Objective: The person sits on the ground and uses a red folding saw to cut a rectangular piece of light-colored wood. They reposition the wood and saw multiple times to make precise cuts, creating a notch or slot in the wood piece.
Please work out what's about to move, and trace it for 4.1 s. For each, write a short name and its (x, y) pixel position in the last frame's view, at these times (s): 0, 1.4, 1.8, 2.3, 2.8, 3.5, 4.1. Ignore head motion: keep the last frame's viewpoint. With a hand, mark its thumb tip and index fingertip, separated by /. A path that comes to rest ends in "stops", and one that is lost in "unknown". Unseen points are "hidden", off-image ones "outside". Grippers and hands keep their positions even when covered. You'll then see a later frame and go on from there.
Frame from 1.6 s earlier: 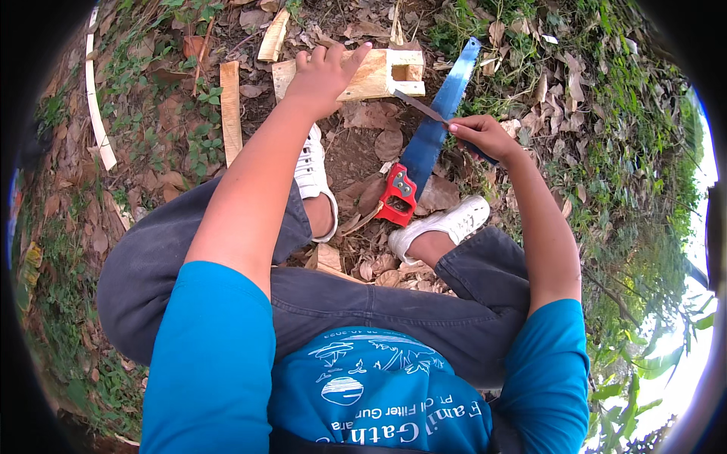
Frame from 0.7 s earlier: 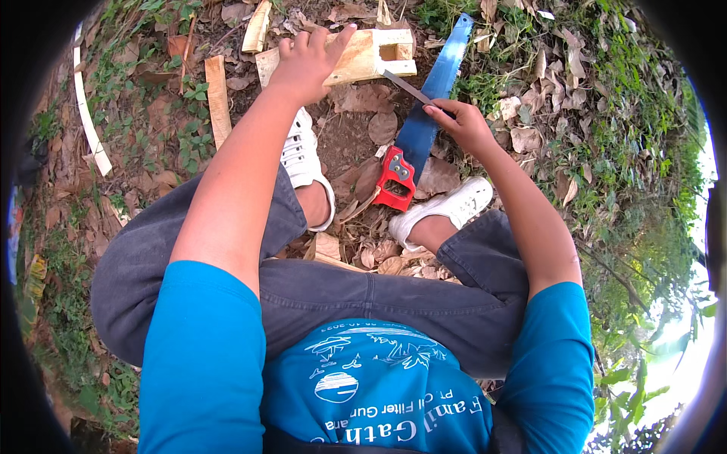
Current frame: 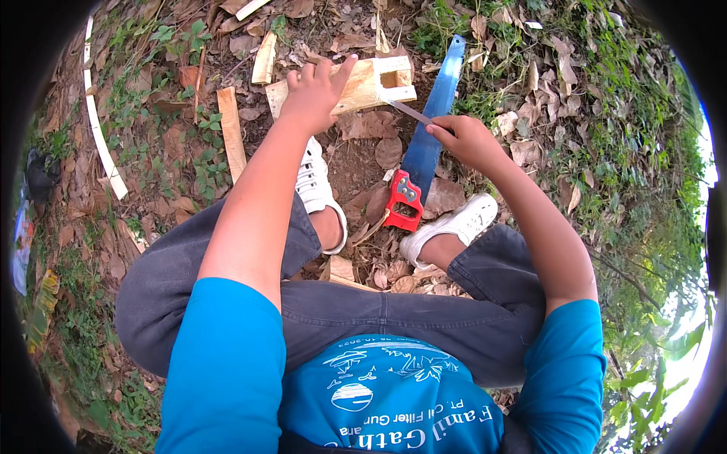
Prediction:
notched light wooden block: (350, 86) (348, 86) (348, 85) (346, 87) (345, 97) (345, 97) (347, 106)
blue-handled chisel: (425, 120) (424, 122) (439, 122) (440, 102) (428, 91) (427, 97) (432, 72)
left hand: (330, 113)/(354, 57) (330, 113)/(356, 59) (332, 114)/(358, 57) (334, 112)/(355, 55) (328, 56)/(329, 37) outside (370, 101)/(379, 62)
right hand: (428, 131)/(431, 130) (429, 129)/(426, 130) (440, 130)/(437, 127) (466, 115)/(455, 91) (424, 91)/(417, 75) (431, 95)/(433, 70) (421, 69)/(428, 53)

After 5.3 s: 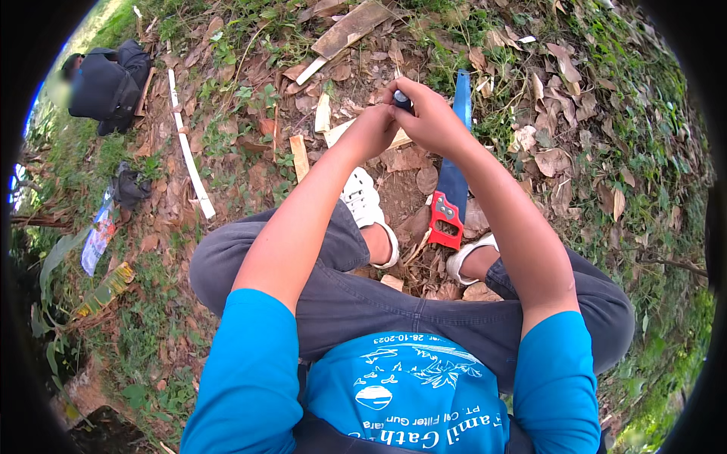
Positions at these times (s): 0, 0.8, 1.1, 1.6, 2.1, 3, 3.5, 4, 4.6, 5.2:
notched light wooden block: (361, 132) (361, 132) (361, 132) (375, 126) (382, 126) stops
blue-handled chisel: (401, 101) (410, 105) (419, 105) (433, 105) (462, 118) (472, 132) (470, 132) (467, 125) (466, 126) (464, 138)
left hand: (395, 121)/(405, 118) (416, 120)/(414, 106) (415, 132)/(417, 120) (412, 116)/(408, 96) (371, 165)/(370, 112) (374, 170)/(375, 112) unknown
right hand: (396, 111)/(389, 98) outside (369, 82)/(376, 81) (434, 80)/(447, 88) (497, 97)/(493, 111) (505, 114)/(500, 126) (485, 123)/(498, 133) (482, 117)/(491, 120) (479, 124)/(483, 123) (475, 139)/(484, 141)

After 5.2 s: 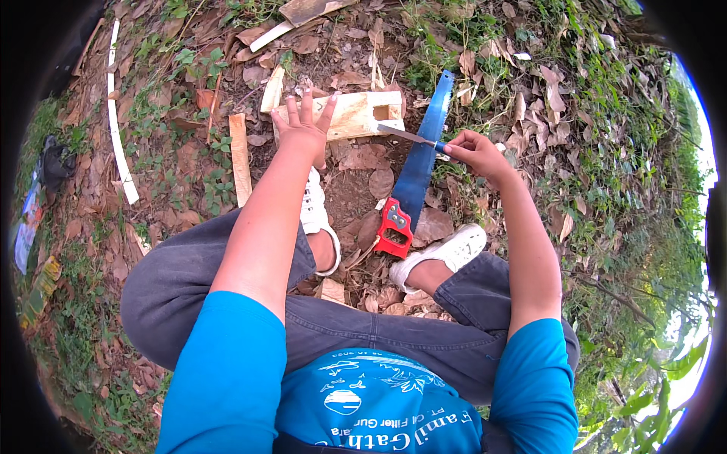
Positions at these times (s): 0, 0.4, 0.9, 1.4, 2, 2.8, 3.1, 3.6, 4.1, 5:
notched light wooden block: (343, 117) (343, 116) (344, 116) (344, 116) (341, 105) (347, 103) stops
blue-handled chisel: (432, 144) (431, 147) (431, 147) (423, 160) (409, 156) (396, 151) (395, 152) (416, 146) (471, 175) (471, 180)
left hand: (319, 164)/(332, 97) (321, 165)/(334, 97) (320, 162)/(335, 96) (319, 162)/(333, 95) (307, 149)/(329, 92) (317, 137)/(331, 90) stops
right hand: (444, 148)/(452, 150) (449, 147)/(454, 149) (446, 152)/(451, 155) (436, 165)/(425, 172) (411, 168)/(410, 165) (398, 164)/(399, 151) (399, 157)/(387, 157) (424, 154)/(417, 158) (461, 178)/(469, 175) (366, 245)/(389, 241)

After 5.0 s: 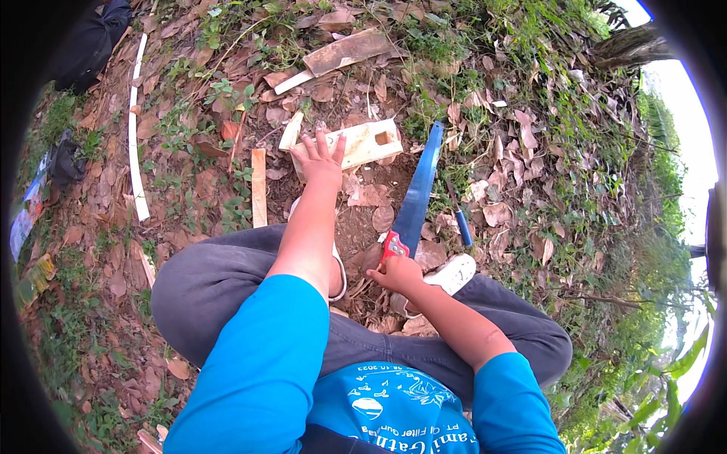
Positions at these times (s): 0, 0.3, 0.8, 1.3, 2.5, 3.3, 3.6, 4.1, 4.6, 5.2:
notched light wooden block: (353, 145) (354, 146) (355, 146) (356, 146) (347, 177) (344, 170) (346, 171) (334, 213) stops
red-handled hand saw: (412, 207) (409, 210) (405, 225) (507, 354) (485, 329) (465, 285) (443, 287) (406, 291) (373, 278) hidden
left hand: (326, 175)/(339, 133) (327, 175)/(341, 133) (327, 176)/(341, 131) (325, 178)/(329, 127) (342, 205)/(312, 164) (341, 195)/(312, 159) (341, 194)/(310, 152) (429, 262)/(449, 245) outside outside
right hand: (368, 276)/(388, 274) (372, 278)/(393, 265) (373, 280)/(390, 277) (464, 317)/(457, 319) (408, 299)/(410, 313) (396, 262)/(405, 277) (393, 260)/(396, 268) (387, 242)/(392, 250) (363, 242)/(375, 245) (372, 249)/(380, 252)

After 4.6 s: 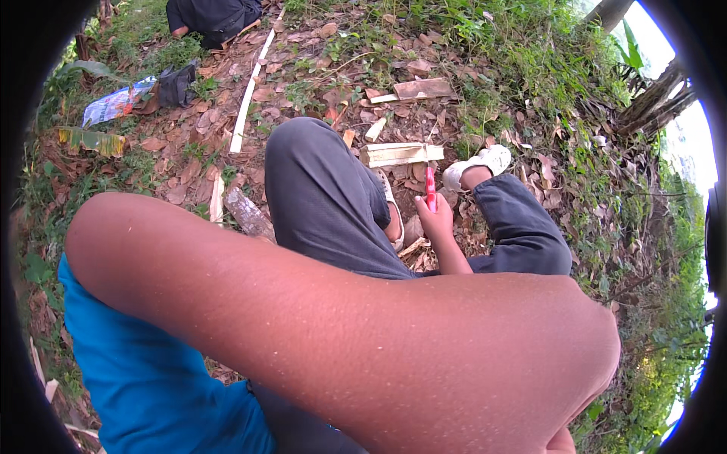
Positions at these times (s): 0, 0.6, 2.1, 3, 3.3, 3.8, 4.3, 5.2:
notched light wooden block: (402, 154) (402, 154) (400, 170) (414, 169) stops
red-handled hand saw: (431, 179) hidden (445, 171) (449, 175) (451, 178) (452, 167) (441, 189) (450, 173)
left hand: (562, 432)/(549, 406) (602, 208)/(578, 204) (387, 185)/(379, 155) (398, 189)/(391, 157) (398, 190)/(391, 155) (403, 193)/(395, 154) (399, 192)/(392, 154) (404, 194)/(398, 155)
right hand: (418, 200)/(425, 207) (424, 201)/(429, 208) (444, 194)/(453, 180) (446, 198)/(456, 187) (452, 205)/(462, 192) (458, 187)/(462, 176) (436, 221)/(448, 198) (464, 193)/(469, 178)

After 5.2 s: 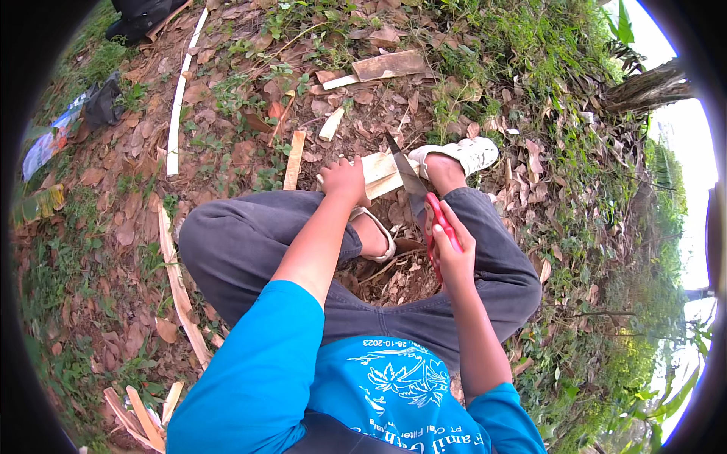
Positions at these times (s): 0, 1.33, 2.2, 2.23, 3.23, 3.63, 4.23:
red-handled hand saw: (420, 197) (397, 211) (414, 189) (412, 188) (409, 208) (431, 218) (431, 239)
right hand: (438, 226)/(443, 201) (395, 251)/(406, 219) (424, 210)/(431, 188) (421, 215)/(428, 192) (414, 254)/(426, 224) (446, 251)/(452, 225) (433, 284)/(444, 252)

